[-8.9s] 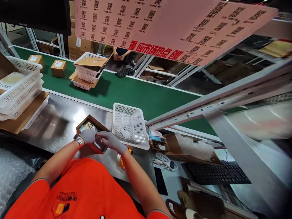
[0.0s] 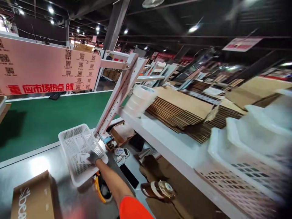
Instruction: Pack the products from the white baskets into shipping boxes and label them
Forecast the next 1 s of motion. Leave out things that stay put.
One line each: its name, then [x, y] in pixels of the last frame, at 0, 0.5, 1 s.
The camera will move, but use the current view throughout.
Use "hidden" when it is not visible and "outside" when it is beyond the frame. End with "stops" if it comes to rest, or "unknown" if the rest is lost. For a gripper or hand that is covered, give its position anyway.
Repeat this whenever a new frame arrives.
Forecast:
white shipping label: hidden [58, 184] [57, 206]

